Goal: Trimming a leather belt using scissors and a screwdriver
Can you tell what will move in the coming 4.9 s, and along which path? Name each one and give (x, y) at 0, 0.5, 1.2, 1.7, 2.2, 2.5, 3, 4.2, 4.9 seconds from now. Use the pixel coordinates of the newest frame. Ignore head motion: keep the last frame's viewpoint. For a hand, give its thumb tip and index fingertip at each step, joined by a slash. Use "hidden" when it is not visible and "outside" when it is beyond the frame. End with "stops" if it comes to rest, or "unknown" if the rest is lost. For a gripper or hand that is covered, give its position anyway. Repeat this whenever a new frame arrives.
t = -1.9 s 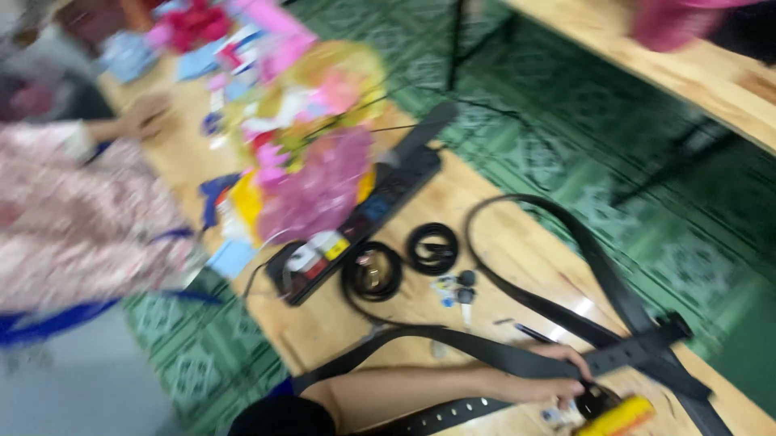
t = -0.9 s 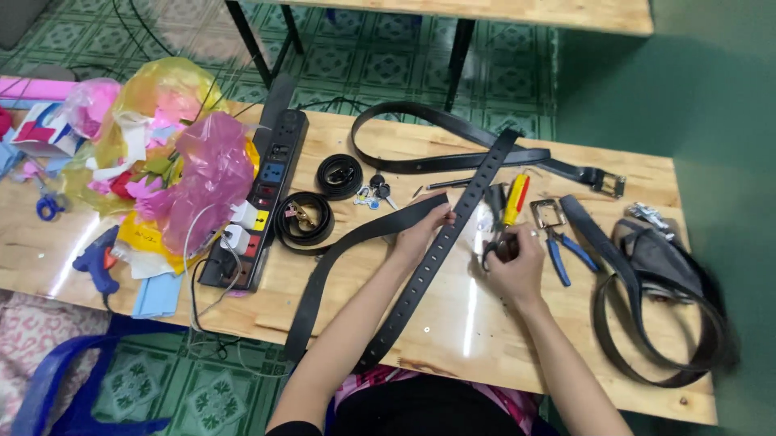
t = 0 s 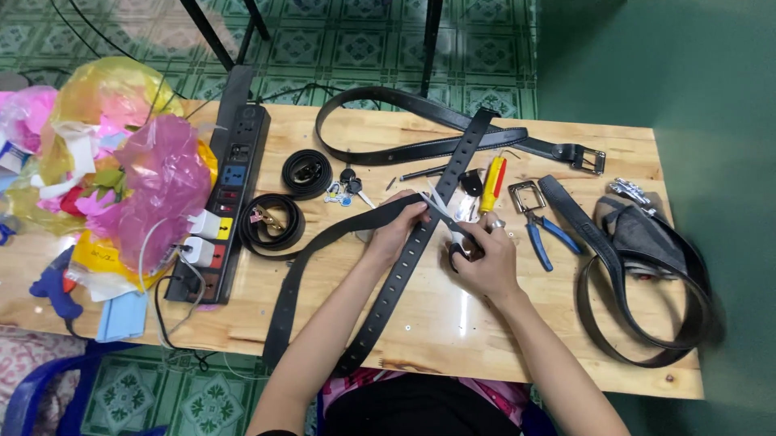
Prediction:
black leather belt strap: (310, 247) (314, 249) (323, 264) (320, 273) (323, 273) (324, 271) (323, 269) (317, 276) (317, 276)
black-handled scissors: (455, 228) (454, 229) (454, 237) (455, 243) stops
left hand: (428, 202)/(426, 204) (435, 217)/(434, 217) (442, 217)/(439, 207) (439, 218)/(440, 212) (439, 219)/(440, 213) (437, 215)/(440, 212) (440, 215)/(442, 211) (435, 216)/(440, 214) (432, 212)/(438, 207)
right hand: (458, 251)/(458, 228) (459, 254)/(457, 229) (449, 261)/(454, 246) (433, 268)/(443, 257) (432, 266)/(456, 266) (431, 264)/(452, 264) (433, 266)/(462, 256) (428, 269)/(459, 262) (427, 271)/(459, 259)

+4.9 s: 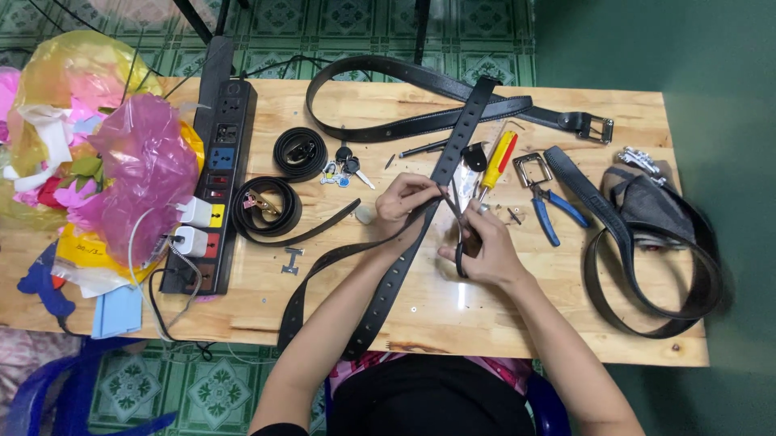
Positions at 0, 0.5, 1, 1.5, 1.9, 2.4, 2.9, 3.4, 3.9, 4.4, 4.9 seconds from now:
black leather belt strap: (320, 263) (325, 263) (336, 248) (335, 246) (334, 244) (335, 241) (331, 241) (335, 244) (333, 249) stops
black-handled scissors: (461, 224) (461, 227) (466, 220) (463, 217) (461, 213) (477, 211) (468, 215) (457, 224) stops
left hand: (438, 190)/(446, 185) (441, 199)/(450, 196) (452, 205)/(451, 218) (450, 206)/(446, 215) (449, 203)/(445, 213) (442, 196)/(441, 175) (444, 199)/(441, 194) (439, 204)/(442, 198) (451, 208)/(453, 210) stops
right hand: (435, 252)/(466, 238) (433, 255)/(465, 242) (445, 245)/(475, 234) (455, 240)/(481, 235) (466, 242)/(474, 232) (454, 228)/(480, 213) (452, 239)/(473, 221) (448, 246)/(467, 228) (446, 248)/(468, 233) (452, 249)/(471, 237) (446, 249)/(469, 243)

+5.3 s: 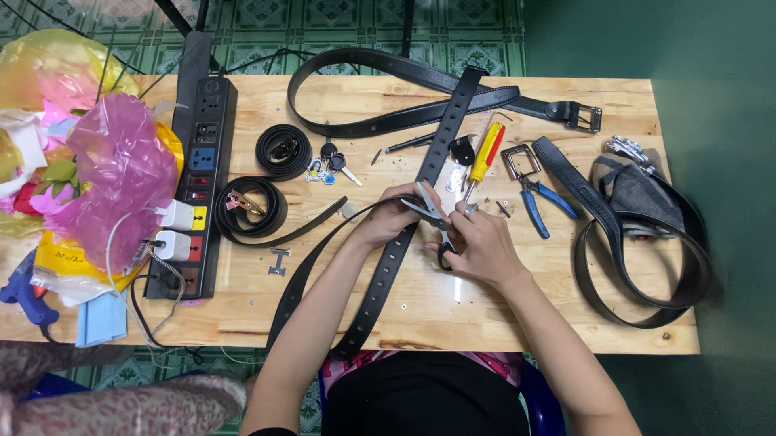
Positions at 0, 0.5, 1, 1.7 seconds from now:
black leather belt strap: (315, 252) (313, 256) (303, 262) (304, 204)
black-handled scissors: (441, 223) (440, 218) (444, 218) (472, 196)
left hand: (439, 209)/(436, 209) (432, 205)/(431, 202) (432, 201)/(432, 201) (419, 48)/(421, 68)
right hand: (447, 244)/(456, 239) (443, 241)/(456, 234) (432, 241)/(454, 230) (478, 218)/(500, 195)

